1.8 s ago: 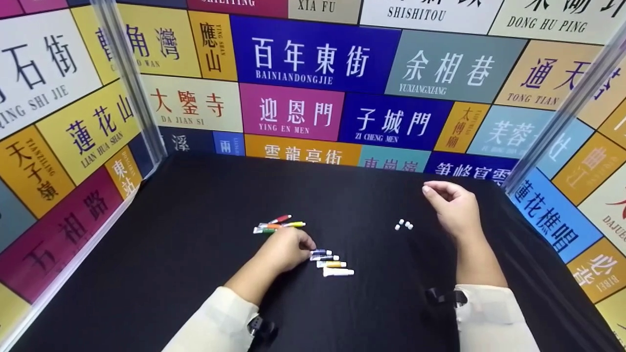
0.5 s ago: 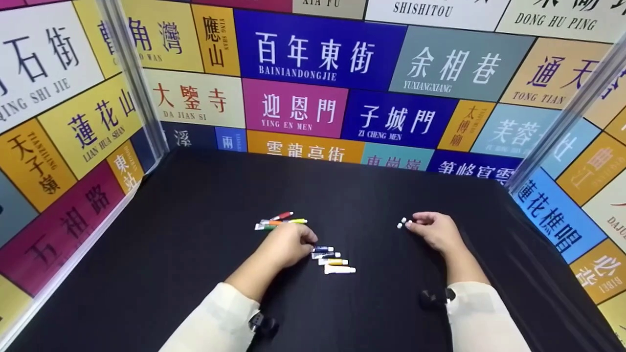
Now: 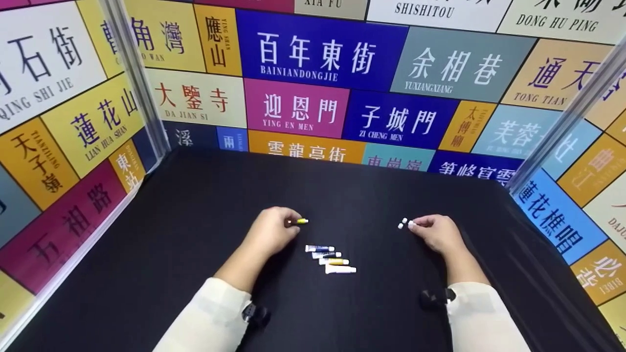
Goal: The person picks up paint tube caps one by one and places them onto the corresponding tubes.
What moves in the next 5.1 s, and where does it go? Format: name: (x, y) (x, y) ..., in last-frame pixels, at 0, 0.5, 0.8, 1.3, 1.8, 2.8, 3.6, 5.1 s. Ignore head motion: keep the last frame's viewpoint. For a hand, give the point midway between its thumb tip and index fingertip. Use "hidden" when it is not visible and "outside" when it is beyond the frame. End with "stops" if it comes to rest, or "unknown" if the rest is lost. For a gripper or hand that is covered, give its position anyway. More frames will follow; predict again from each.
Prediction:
green paint tube: hidden hidden hidden (272, 228) (274, 226) (282, 208) (291, 202) (324, 205)
small white cap: (412, 225) (412, 224) (412, 224) (411, 223) (418, 214) (415, 199) (412, 189) (405, 195)
left hand: (305, 220) (286, 212) (281, 218) (278, 225) (282, 223) (292, 206) (302, 198) (336, 200)
right hand: (417, 220) (418, 219) (418, 219) (418, 217) (423, 207) (420, 192) (416, 182) (409, 190)

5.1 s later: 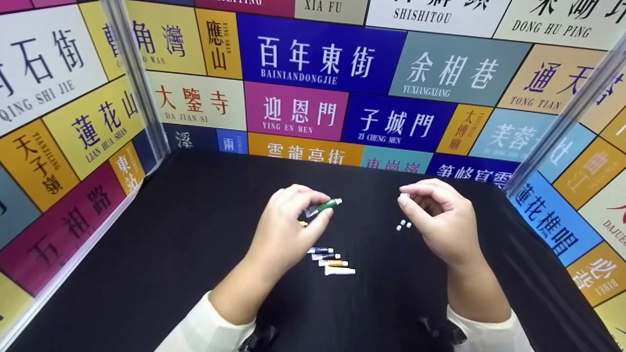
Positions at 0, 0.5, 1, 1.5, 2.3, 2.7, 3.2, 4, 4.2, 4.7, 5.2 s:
green paint tube: (325, 206) (335, 214) (342, 224) (347, 230) (352, 235) (354, 237) (355, 240) (358, 241) (359, 241) (355, 235) (356, 235)
small white cap: (404, 197) (405, 204) (404, 217) (402, 226) (387, 232) (381, 235) (376, 238) (379, 239) (379, 239) (374, 232) (376, 234)
left hand: (336, 202) (347, 210) (355, 219) (360, 225) (365, 231) (367, 233) (369, 235) (372, 237) (372, 237) (368, 232) unknown
right hand: (408, 192) (410, 201) (409, 214) (408, 220) (393, 230) (388, 235) (383, 236) (385, 235) (387, 233) (384, 233) (381, 231)

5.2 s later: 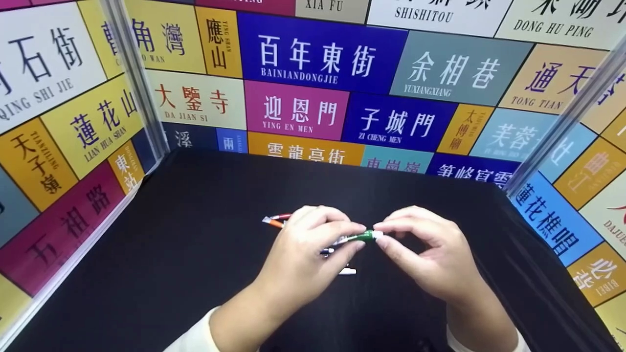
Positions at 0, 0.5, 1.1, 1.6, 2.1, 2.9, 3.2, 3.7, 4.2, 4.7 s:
green paint tube: (358, 236) (359, 236) (356, 236) (356, 237) (354, 233) (353, 219) (340, 215) (320, 219) (313, 232) (309, 241)
small white cap: (378, 235) (377, 234) (377, 234) (375, 235) (376, 231) (371, 216) (355, 213) (331, 217) (323, 232) (317, 242)
right hand: (383, 232) (385, 228) (382, 234) (379, 231) (380, 228) (379, 214) (392, 199) (411, 183) (420, 183) (421, 192)

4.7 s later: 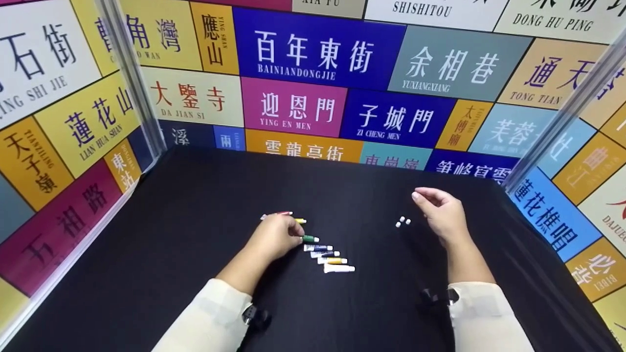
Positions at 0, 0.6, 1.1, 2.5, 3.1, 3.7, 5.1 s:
orange paint tube: (269, 219) (269, 219) (269, 219) hidden (272, 221) (274, 225) (295, 198)
small white cap: (408, 221) (408, 221) (408, 221) (408, 220) (409, 219) (412, 210) (406, 188)
left hand: (308, 234) (309, 239) (311, 240) (288, 213) (279, 217) (280, 220) (306, 194)
right hand: (420, 188) (419, 198) (417, 203) (413, 217) (412, 215) (417, 205) (409, 181)

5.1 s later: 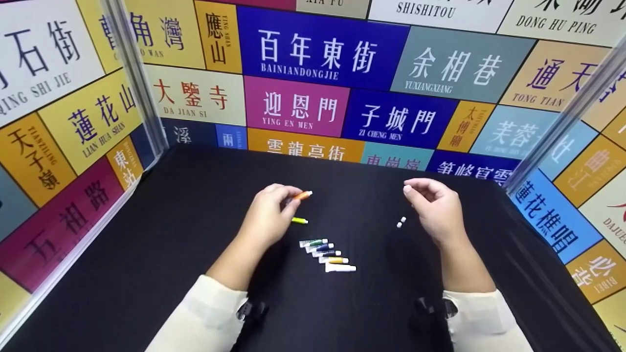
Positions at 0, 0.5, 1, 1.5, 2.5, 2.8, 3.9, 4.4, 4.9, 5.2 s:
orange paint tube: (300, 197) (313, 196) (324, 196) (337, 201) (354, 216) (355, 218) stops
small white cap: (408, 188) (407, 187) (406, 190) (405, 196) (390, 211) (383, 216) (377, 222) (380, 224) (377, 218) (375, 219)
left hand: (308, 193) (321, 191) (333, 193) (344, 198) (362, 212) (362, 215) (366, 219) unknown
right hand: (411, 181) (410, 181) (410, 185) (410, 193) (394, 210) (389, 214) (383, 220) (387, 225) (388, 212) (384, 219)

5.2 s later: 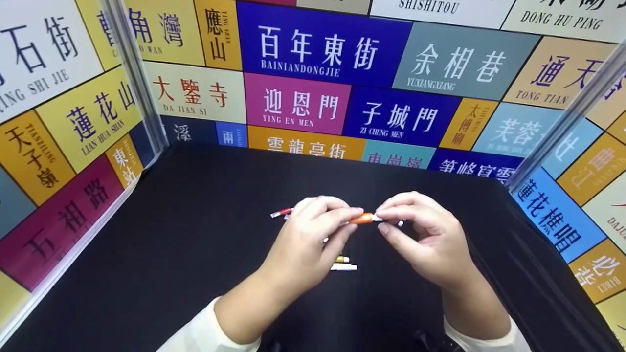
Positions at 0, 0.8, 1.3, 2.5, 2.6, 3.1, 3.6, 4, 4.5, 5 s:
orange paint tube: (360, 220) (362, 222) (363, 220) (365, 223) (363, 222) (363, 221) (364, 221) (363, 216) (356, 195) (339, 191)
small white cap: (377, 218) (379, 220) (378, 219) (380, 220) (379, 219) (379, 221) (379, 220) (379, 215) (370, 192) (351, 188)
left hand: (366, 215) (369, 218) (369, 217) (369, 218) (368, 218) (368, 218) (369, 218) (369, 213) (362, 191) (346, 186)
right hand: (386, 218) (383, 217) (388, 220) (388, 213) (386, 216) (383, 218) (382, 218) (383, 212) (395, 195) (403, 185)

